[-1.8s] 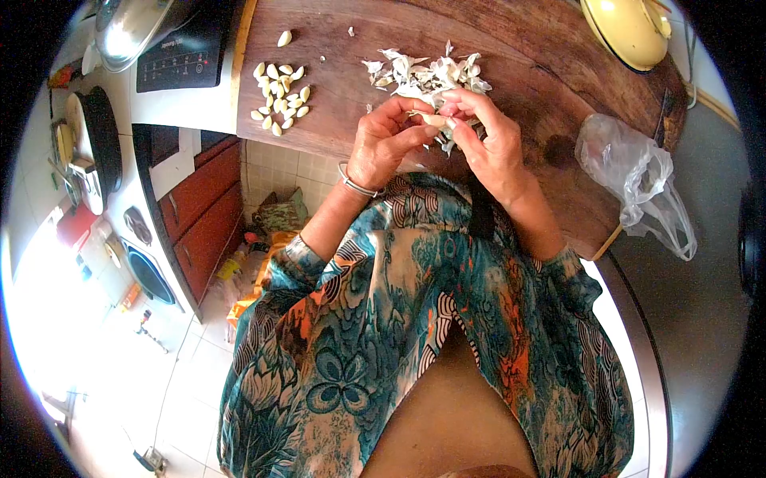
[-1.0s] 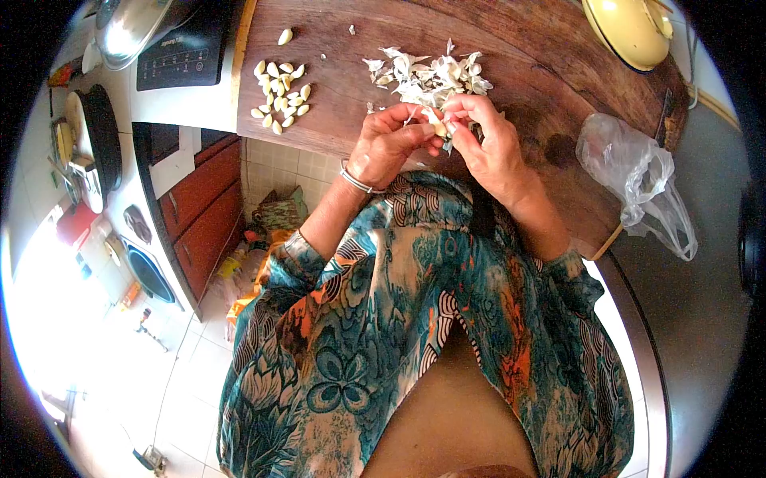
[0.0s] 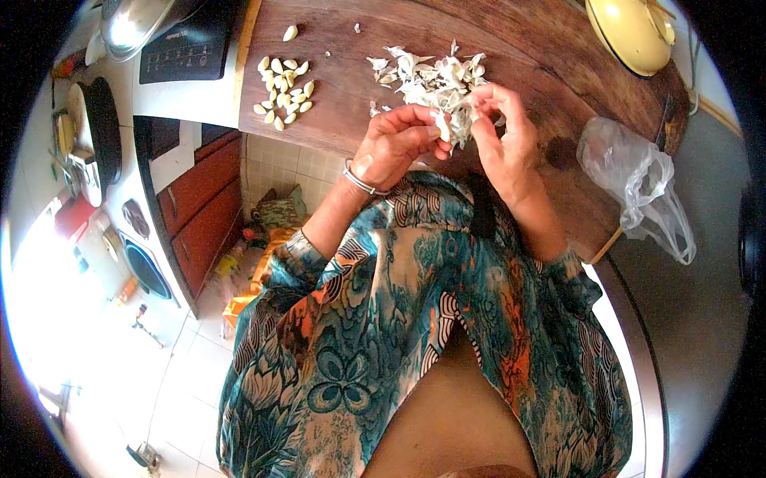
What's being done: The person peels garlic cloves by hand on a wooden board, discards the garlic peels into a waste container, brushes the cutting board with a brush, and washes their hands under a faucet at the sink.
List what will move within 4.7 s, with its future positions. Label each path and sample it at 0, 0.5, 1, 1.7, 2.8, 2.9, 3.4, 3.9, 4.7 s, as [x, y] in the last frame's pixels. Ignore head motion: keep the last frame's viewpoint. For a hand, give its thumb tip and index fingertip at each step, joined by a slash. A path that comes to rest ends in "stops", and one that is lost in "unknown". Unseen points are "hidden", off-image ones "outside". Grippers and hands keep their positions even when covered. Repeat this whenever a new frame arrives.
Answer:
garlic clove: [442, 125] [438, 123] [437, 123] [438, 123] [429, 117] [429, 117] [430, 117] [430, 119] [436, 117]
left hand: [432, 128]/[443, 119] [426, 122]/[436, 113] [425, 121]/[434, 116] [426, 124]/[435, 115] [421, 116]/[427, 106] [423, 119]/[428, 108] [428, 119]/[431, 106] [425, 120]/[430, 108] [425, 115]/[436, 102]
right hand: [476, 109]/[480, 90] [455, 127]/[453, 101] [454, 127]/[448, 103] [452, 122]/[452, 109] [453, 124]/[453, 95] [454, 123]/[454, 97] [454, 120]/[456, 96] [452, 121]/[453, 104] [464, 110]/[468, 97]

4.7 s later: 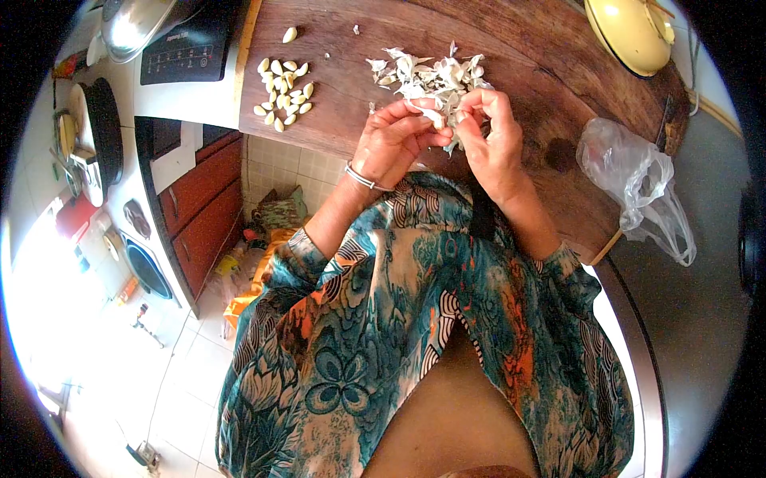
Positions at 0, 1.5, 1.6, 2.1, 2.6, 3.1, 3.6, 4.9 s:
left hand: [424, 117]/[435, 104] [437, 121]/[443, 111] [435, 121]/[441, 112] [429, 127]/[441, 119] [421, 117]/[435, 108] [419, 119]/[431, 112] [414, 121]/[428, 114] [412, 118]/[422, 114]
right hand: [463, 112]/[467, 99] [465, 112]/[467, 102] [463, 113]/[465, 105] [454, 123]/[456, 117] [480, 110]/[476, 105] [457, 126]/[447, 104] [444, 123]/[425, 95] [443, 128]/[417, 95]

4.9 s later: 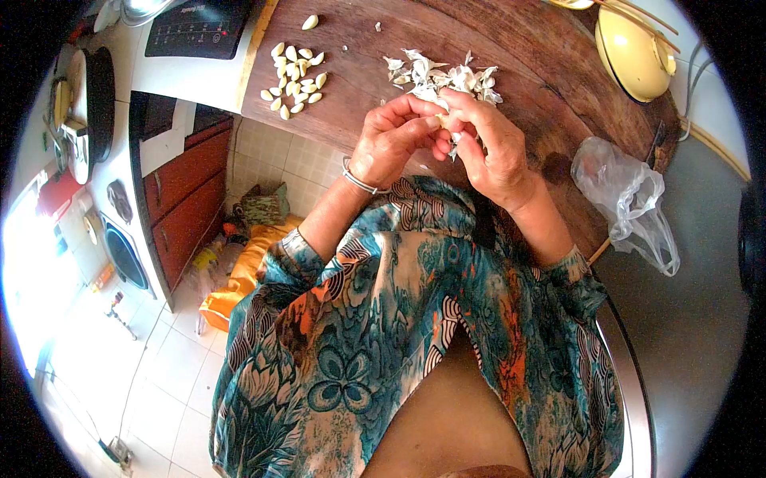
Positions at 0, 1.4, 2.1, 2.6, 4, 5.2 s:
left hand: [433, 118]/[442, 115] [452, 127]/[452, 112] [443, 119]/[450, 95] [442, 117]/[457, 102] [441, 117]/[451, 105] [440, 121]/[450, 107]
right hand: [462, 130]/[447, 95] [466, 118]/[473, 88] [467, 121]/[472, 83] [464, 123]/[470, 82] [466, 118]/[469, 91] [465, 120]/[468, 89]

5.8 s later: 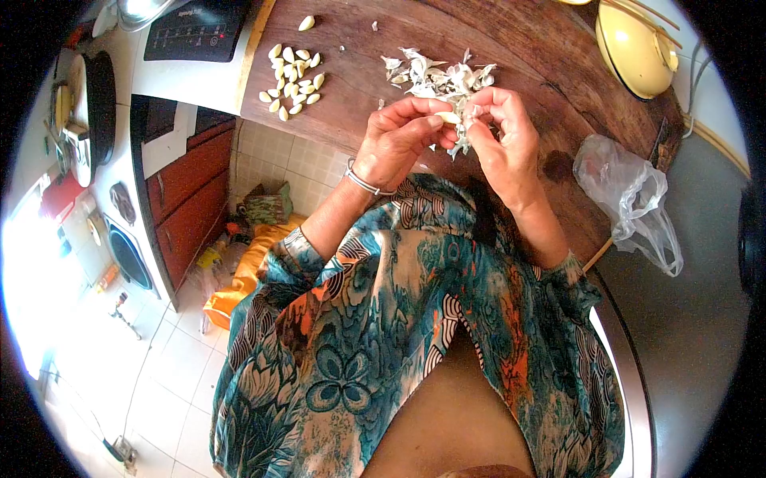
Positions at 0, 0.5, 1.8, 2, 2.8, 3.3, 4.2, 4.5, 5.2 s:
pile of garlic peels: [444, 80] [444, 80] [444, 80] [444, 80] [434, 105] [475, 127] [484, 100] [462, 99] [472, 91]
left hand: [435, 116]/[448, 108] [450, 126]/[453, 105] [348, 95]/[350, 83] [275, 85]/[276, 74] [384, 59]/[387, 40] [480, 66]/[491, 48] [473, 134]/[473, 120] [472, 160]/[479, 147] [284, 123]/[267, 101]
right hand: [468, 119]/[476, 100] [467, 122]/[473, 102] [489, 102]/[483, 89] [493, 105]/[489, 94] [478, 86]/[476, 63] [512, 138]/[529, 94] [483, 166]/[497, 144] [487, 145]/[502, 121] [284, 48]/[283, 27]

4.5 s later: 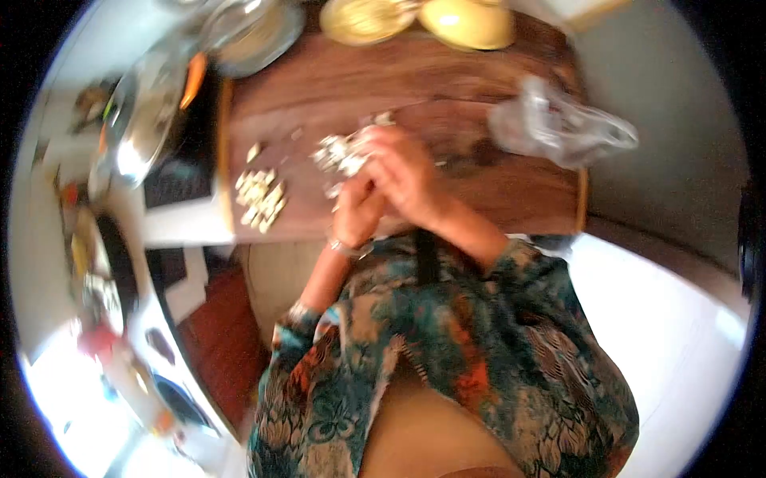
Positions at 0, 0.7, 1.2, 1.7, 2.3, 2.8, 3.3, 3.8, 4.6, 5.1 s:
pile of garlic peels: [349, 151] [370, 143] stops
handful of peeled garlic cloves: [260, 196] [260, 196] [265, 212] [254, 192] [254, 178] [255, 166] [287, 123] [325, 16] hidden hidden
left hand: [389, 189]/[390, 178] [261, 236]/[243, 223] [263, 227]/[252, 211] [236, 207]/[237, 198] [238, 174]/[235, 164] [242, 173]/[240, 163] stops
right hand: [373, 168]/[369, 144] [238, 180]/[232, 165] [265, 218]/[251, 202] [261, 202]/[248, 191] [255, 182]/[258, 176] [245, 174]/[250, 167] [270, 95]/[273, 100] outside/[322, 2] outside [320, 24]/[315, 11]

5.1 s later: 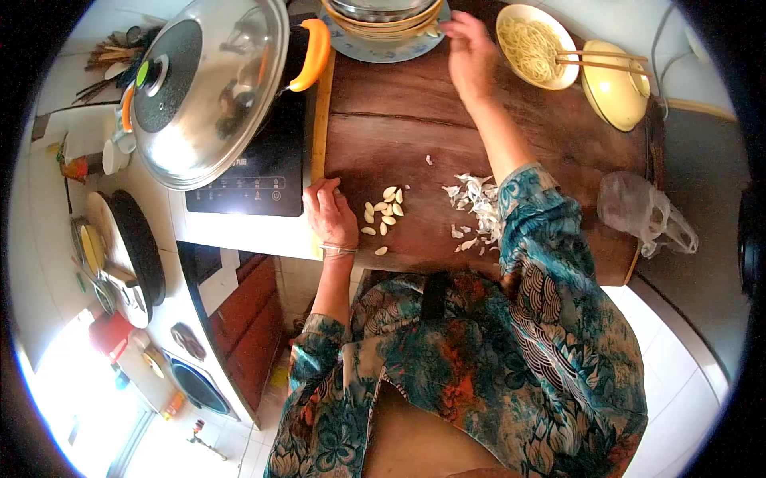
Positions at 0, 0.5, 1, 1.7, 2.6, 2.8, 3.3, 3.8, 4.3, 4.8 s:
handful of peeled garlic cloves: [385, 208] [385, 208] [376, 217] [370, 220] [344, 58] [346, 54] [374, 50] stops
few peeled garlic cloves: hidden hidden hidden hidden [376, 217] [376, 217] [376, 217] [378, 235] [371, 199] [365, 158]
left hand: [335, 192]/[336, 179] [334, 194]/[333, 183] [379, 262]/[358, 233] [350, 192]/[374, 193] [303, 50]/[333, 40] [324, 35]/[326, 36] [358, 48]/[333, 36] [341, 260]/[356, 249] [376, 247]/[390, 236] [347, 135]/[362, 136]
right hand: [455, 33]/[452, 14] [407, 158]/[395, 144] [394, 213]/[373, 195] [380, 226]/[366, 213] [442, 194]/[431, 176] [439, 203]/[425, 187] [417, 222]/[403, 212] [384, 233]/[368, 220] [405, 233]/[401, 228] [446, 208]/[440, 190]

